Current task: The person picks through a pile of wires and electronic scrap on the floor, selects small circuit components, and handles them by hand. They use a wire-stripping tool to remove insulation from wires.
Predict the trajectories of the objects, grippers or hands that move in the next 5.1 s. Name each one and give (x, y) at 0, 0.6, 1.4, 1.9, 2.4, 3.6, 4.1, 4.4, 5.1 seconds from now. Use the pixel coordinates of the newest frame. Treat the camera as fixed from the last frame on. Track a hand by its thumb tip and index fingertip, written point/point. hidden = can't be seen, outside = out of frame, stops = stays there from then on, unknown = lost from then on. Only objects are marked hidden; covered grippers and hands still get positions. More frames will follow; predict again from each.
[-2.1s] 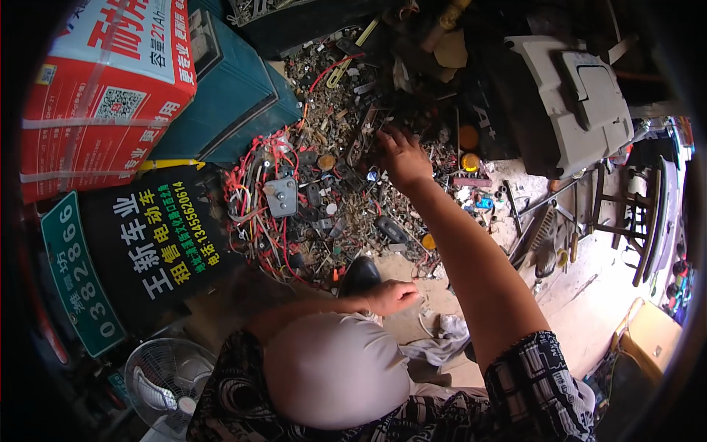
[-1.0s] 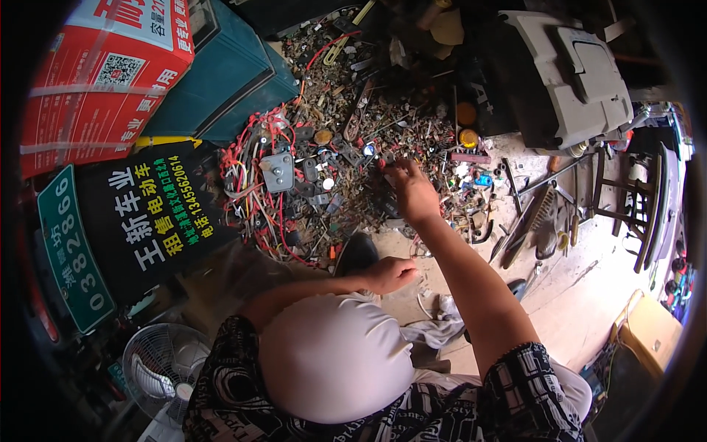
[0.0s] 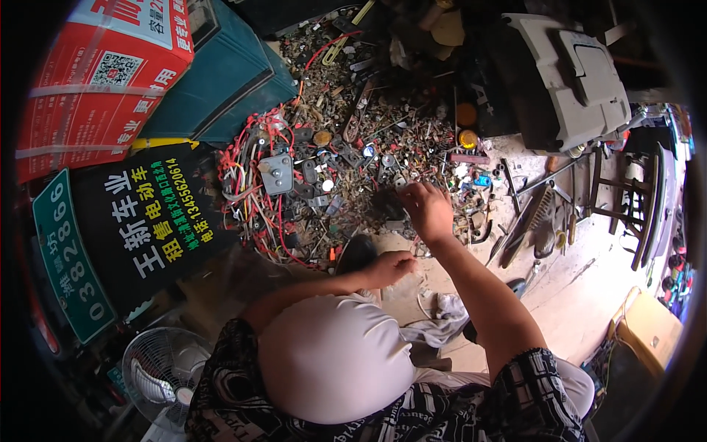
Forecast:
left hand: (414, 265)/(411, 269) (399, 236)/(409, 243) (415, 277)/(411, 275) stops
right hand: (408, 196)/(409, 194) (404, 252)/(402, 245) (431, 173)/(436, 150) (386, 199)/(388, 166) (448, 165)/(455, 135) (432, 110)/(429, 87) (411, 204)/(405, 185) (419, 198)/(411, 176) (422, 230)/(416, 218)

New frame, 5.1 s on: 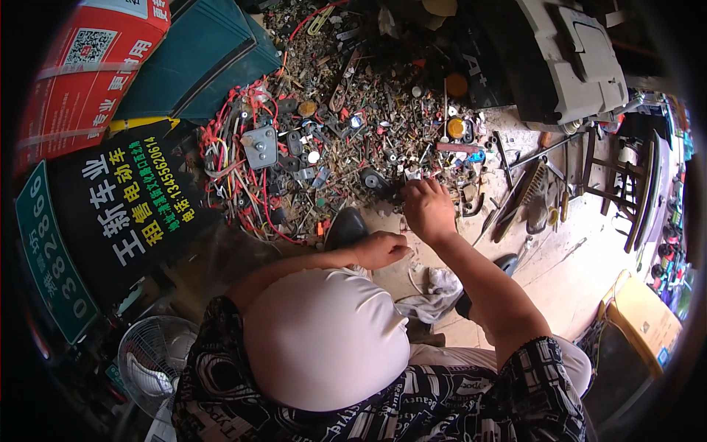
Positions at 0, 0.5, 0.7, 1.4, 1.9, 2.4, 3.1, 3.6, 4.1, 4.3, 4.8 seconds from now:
left hand: (408, 253)/(401, 251) (408, 249)/(401, 247) (409, 243)/(403, 244) (403, 221)/(393, 244) (413, 258)/(393, 256) (409, 263)/(401, 260) (407, 269)/(393, 262) (406, 270)/(396, 265) (406, 269)/(402, 266) stops
right hand: (412, 203)/(406, 191) (400, 181)/(398, 164) (419, 189)/(421, 180) (396, 200)/(395, 193) (408, 177)/(401, 167) (406, 232)/(401, 208) (426, 188)/(433, 159) (414, 233)/(415, 225) (402, 188)/(404, 179) (406, 181)/(406, 174) (412, 183)/(407, 184)

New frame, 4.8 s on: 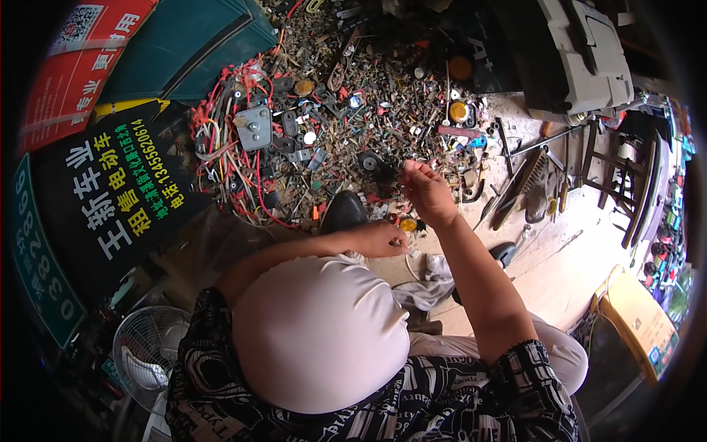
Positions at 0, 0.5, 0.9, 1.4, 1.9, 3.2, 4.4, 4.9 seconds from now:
handful of small metal components: (397, 242) (395, 232) (394, 223) hidden hidden hidden hidden hidden
left hand: (405, 252)/(401, 249) (411, 229)/(405, 235) (406, 209)/(402, 221) (405, 244)/(397, 239) (407, 242)/(400, 237) (407, 244)/(402, 237) (402, 238)/(407, 213) (406, 243)/(402, 236)
right hand: (410, 166)/(405, 167) (423, 174)/(418, 173) (432, 184)/(423, 180) (412, 190)/(404, 184) (432, 177)/(436, 165) (393, 175)/(398, 163) (357, 193)/(348, 166) (411, 183)/(427, 154)

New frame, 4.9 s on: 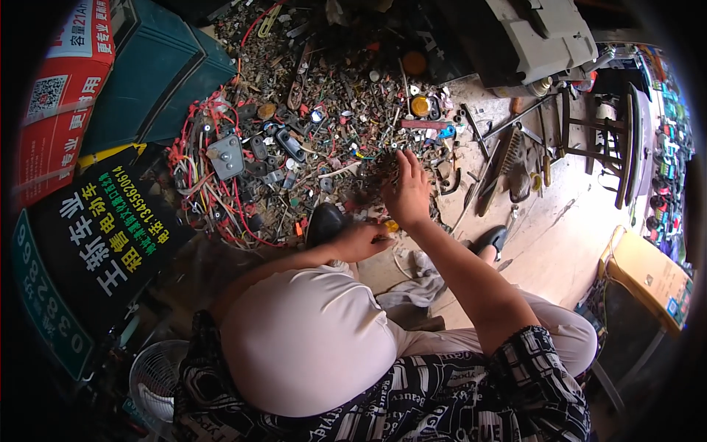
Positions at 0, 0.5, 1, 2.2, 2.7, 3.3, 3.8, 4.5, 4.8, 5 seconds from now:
short white wire piece: (340, 170) (326, 179) hidden hidden (335, 179) stops
right hand: (386, 185)/(397, 154) (348, 197)/(339, 179) (386, 148)/(384, 139) (314, 162)/(314, 145) (391, 230)/(386, 223) (390, 200)/(392, 186) (382, 200)/(390, 174) (420, 188)/(422, 177) (441, 192)/(454, 175) (410, 200)/(417, 175)

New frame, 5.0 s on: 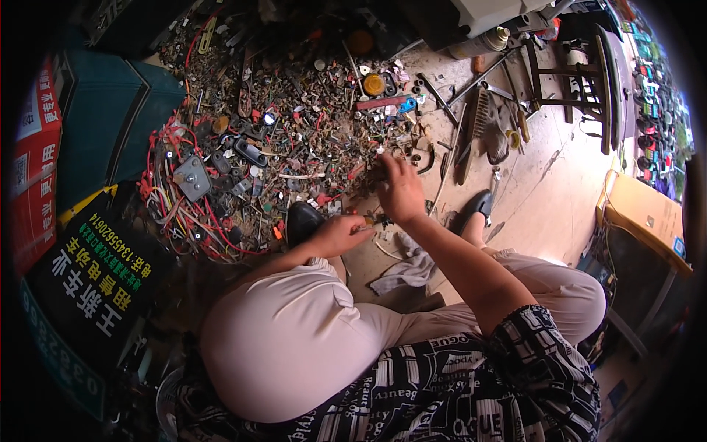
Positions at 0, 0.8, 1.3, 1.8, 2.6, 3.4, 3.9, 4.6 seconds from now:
left hand: (371, 234)/(361, 232) (369, 226)/(361, 228) (337, 186)/(346, 194) (338, 185)/(348, 189) (347, 193)/(346, 211) (327, 183)/(346, 198) (337, 187)/(340, 205) (329, 188)/(341, 195)
right hand: (385, 182)/(387, 156) (402, 158)/(409, 152) (367, 204)/(370, 203) (347, 218)/(353, 208) (365, 188)/(363, 182) (346, 216)/(350, 213) (362, 246)/(365, 243) (358, 241)/(355, 229)

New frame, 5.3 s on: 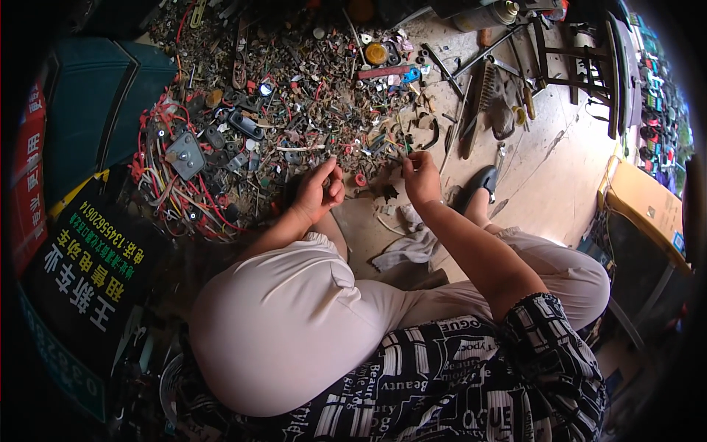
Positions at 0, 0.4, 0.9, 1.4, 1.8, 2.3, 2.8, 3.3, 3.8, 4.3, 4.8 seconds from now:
small metal screw: (402, 159) (407, 159) (402, 161) (380, 170) (378, 171) (372, 175) hidden hidden hidden hidden hidden
left hand: (330, 159)/(337, 176) (327, 157)/(333, 176) (327, 157)/(334, 175) (330, 157)/(339, 172) (332, 157)/(340, 174) (335, 160)/(345, 174) (369, 187)/(366, 206) (372, 191)/(368, 203) (377, 201)/(373, 210) (380, 201)/(373, 210) (378, 200)/(367, 209)
right hand: (406, 159)/(412, 157) (410, 159)/(420, 155) (404, 160)/(411, 157) (390, 158)/(385, 164) (385, 159)/(380, 168) (374, 173)/(377, 168) (342, 167)/(337, 155) (365, 127)/(373, 93) (366, 158)/(360, 153) (376, 139)/(383, 118) (363, 126)/(365, 115)

